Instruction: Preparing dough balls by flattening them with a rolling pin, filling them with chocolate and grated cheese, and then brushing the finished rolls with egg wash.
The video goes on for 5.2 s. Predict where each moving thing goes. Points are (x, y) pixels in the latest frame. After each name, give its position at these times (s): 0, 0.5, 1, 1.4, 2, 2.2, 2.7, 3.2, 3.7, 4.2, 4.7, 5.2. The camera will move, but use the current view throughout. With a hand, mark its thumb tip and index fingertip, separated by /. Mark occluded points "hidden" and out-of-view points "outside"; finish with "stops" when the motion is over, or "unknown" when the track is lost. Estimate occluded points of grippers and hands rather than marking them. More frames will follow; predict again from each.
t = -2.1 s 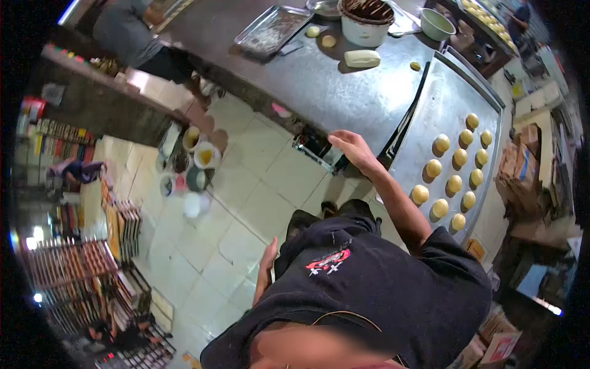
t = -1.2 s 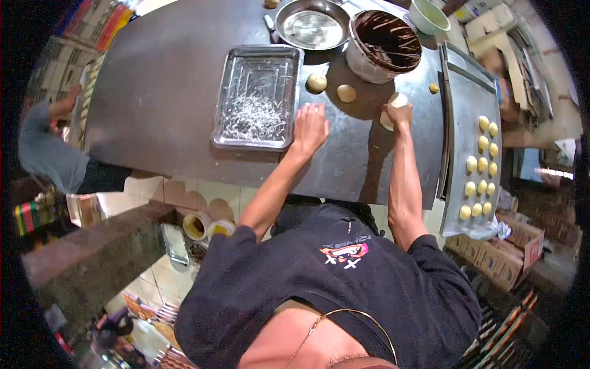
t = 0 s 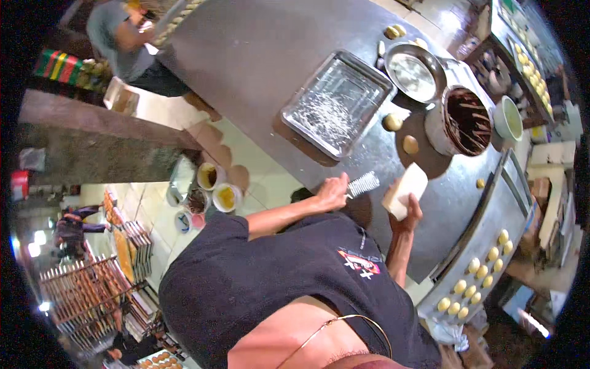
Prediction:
pale cheese block: (406, 191) (362, 122) (356, 107) (354, 110) (359, 108) (338, 121) (357, 106) (341, 117) (351, 107) (360, 106) (339, 119) (350, 108)
small metal hand grater: (362, 184) (338, 115) (335, 98) (332, 98) (338, 96) (333, 88) (337, 92) (328, 86) (335, 85) (336, 90) (332, 80) (330, 78)
left hand: (344, 193)/(344, 182) (331, 141)/(332, 143) (324, 124)/(323, 126) (321, 125)/(319, 124) (326, 125)/(325, 126) (323, 115)/(321, 116) (325, 124)/(323, 125) (318, 117)/(318, 115) (322, 121)/(321, 119) (319, 131)/(319, 129) (318, 116)/(319, 115) (318, 113)/(316, 115)
right hand: (413, 195)/(404, 178) (360, 107)/(368, 108) (356, 94)/(368, 99) (355, 97)/(364, 102) (359, 95)/(368, 100) (336, 109)/(344, 110) (357, 93)/(365, 100) (338, 108)/(347, 110) (352, 95)/(358, 100) (363, 93)/(367, 101) (339, 101)/(343, 106) (364, 97)/(350, 102)

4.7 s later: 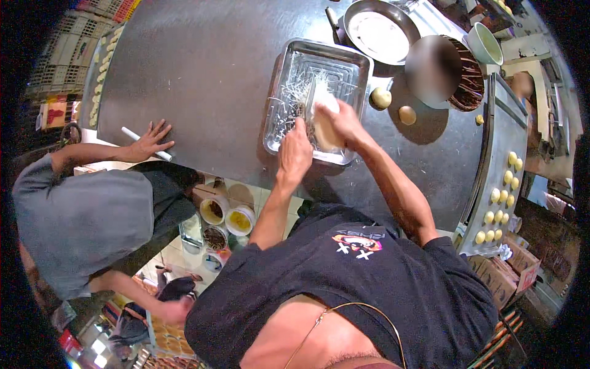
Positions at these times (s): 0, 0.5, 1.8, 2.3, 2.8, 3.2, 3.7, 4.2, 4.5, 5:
pale cheese block: (326, 125) (336, 110) (335, 118) (388, 142) (429, 147) (462, 149) (448, 131) stops
small metal hand grater: (312, 100) (307, 101) (313, 106) (373, 116) (426, 130) stops
left hand: (303, 131)/(303, 128) (302, 129)/(301, 131) (314, 138)/(310, 139) (320, 127)/(306, 113) (308, 110)/(298, 93) (259, 105)/(250, 95) (241, 118)/(232, 111) stops
right hand: (317, 104)/(321, 103) (343, 88)/(329, 98) (327, 98)/(340, 104) (398, 121)/(377, 124) (441, 128)/(430, 129) (465, 139)/(467, 144) (374, 46)/(391, 59) (372, 9)/outside (365, 3)/outside outside

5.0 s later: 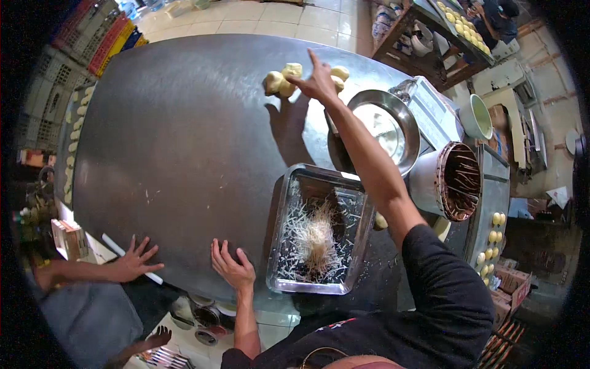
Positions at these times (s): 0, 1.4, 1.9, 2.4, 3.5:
left hand: (238, 250)/(226, 243) (299, 365)/(313, 352) outside/(286, 359) (310, 309)/(310, 306) (302, 313)/(300, 314)
right hand: (290, 79)/(311, 56) (324, 365)/(307, 359) (306, 330)/(293, 328) (308, 273)/(302, 267) (230, 181)/(222, 173)

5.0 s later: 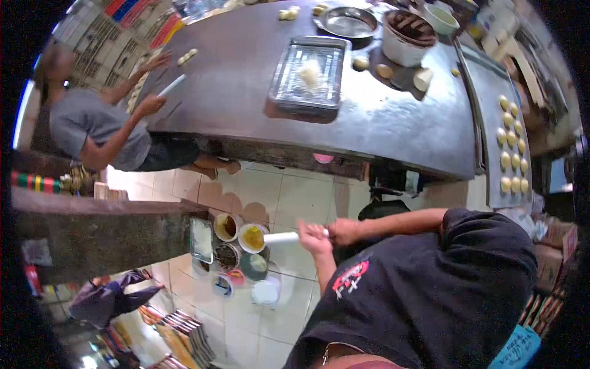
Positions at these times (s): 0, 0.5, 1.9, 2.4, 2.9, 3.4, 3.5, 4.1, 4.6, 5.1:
white rolling pin: (293, 237) (452, 132) (446, 92) stops
round pale dough ball: (384, 71) (384, 71) (425, 107) (423, 112) (423, 112) (423, 120) (430, 137) (430, 138) (423, 142) (421, 143)
small dark yellow dough lump: (455, 72) (455, 72) (438, 94) (410, 140) (366, 76) (373, 76) stops
left hand: (294, 224)/(305, 237) (366, 98)/(356, 84) (430, 110)/(421, 95) (411, 145)/(408, 144) (373, 80)/(364, 72) (422, 129)/(424, 120) (426, 146)/(430, 135) (426, 140)/(423, 132) (422, 143)/(410, 139) (420, 142)/(410, 140)
right hand: (336, 239)/(333, 234) (449, 153)/(451, 153) (438, 100)/(440, 95) (418, 144)/(416, 140) (448, 125)/(446, 117) (432, 141)/(430, 138) (437, 136)/(436, 133) (439, 147)/(437, 145) (424, 144)/(431, 146) (421, 136)/(425, 137)

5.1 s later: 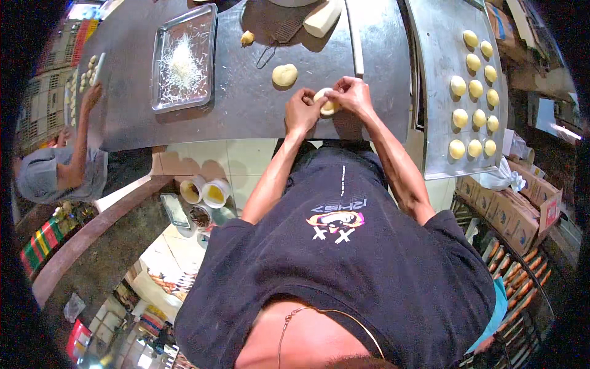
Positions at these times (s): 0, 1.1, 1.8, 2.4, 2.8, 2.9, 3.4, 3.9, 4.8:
white rolling pin: (355, 35) (381, 82) (321, 99) (316, 121) (387, 92) (400, 97) (377, 70) (356, 45) (339, 46)
lumpy pale dough ball: (284, 76) (284, 76) (284, 76) (284, 76) (284, 76) (284, 76) (293, 45) (303, 87) (303, 87)
round pale dough ball: (326, 101) (326, 102) (326, 102) (326, 102) (332, 104) (345, 104) (362, 57) stops
small dark yellow dough lump: (247, 38) (247, 38) (247, 38) (247, 38) (247, 38) (247, 38) (247, 38) (247, 38) (313, 75)
left hand: (326, 100)/(314, 97) (337, 69)/(332, 45) (298, 100)/(298, 77) (291, 143)/(296, 120) (331, 104)/(326, 93) (347, 104)/(342, 96) (304, 56)/(309, 45) (280, 63)/(273, 47) (319, 79)/(322, 76)
right hand: (328, 92)/(337, 89) (384, 119)/(387, 113) (335, 97)/(347, 76) (340, 133)/(343, 112) (393, 133)/(400, 122) (398, 134)/(406, 125) (380, 109)/(386, 100) (360, 76)/(373, 66) (321, 80)/(321, 72)

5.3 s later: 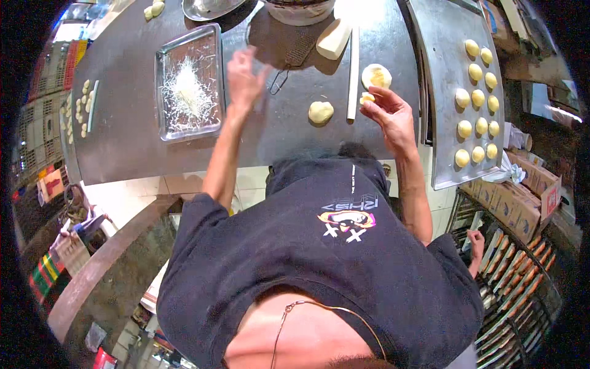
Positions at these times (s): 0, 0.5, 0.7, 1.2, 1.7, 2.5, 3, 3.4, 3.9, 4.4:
white rolling pin: (354, 72) (354, 72) (354, 72) (354, 72) (354, 72) (354, 72) (355, 68) (368, 72) (314, 112) (313, 135)
lumpy pale dough ball: (321, 113) (327, 125) (327, 125) (326, 126) (325, 127) (320, 116) (326, 116) (316, 120) (317, 115) (317, 115)
small dark yellow dough lump: (282, 79) (240, 61) stops
left hand: (276, 73)/(264, 55) (334, 133)/(338, 111) (295, 96)/(333, 88) (297, 119)/(345, 106) (266, 132)/(317, 118) (320, 121)/(306, 114) (329, 100)/(312, 89) (349, 110)/(333, 82) (298, 109)/(292, 87) (305, 156)/(298, 127)
right hand: (368, 102)/(369, 90) (358, 120)/(357, 110) (326, 142)/(327, 123) (273, 165)/(274, 110) (312, 152)/(309, 139) (325, 114)/(337, 107) (345, 89)/(355, 86) (370, 99)/(378, 90) (325, 97)/(329, 73) (332, 131)/(340, 107)

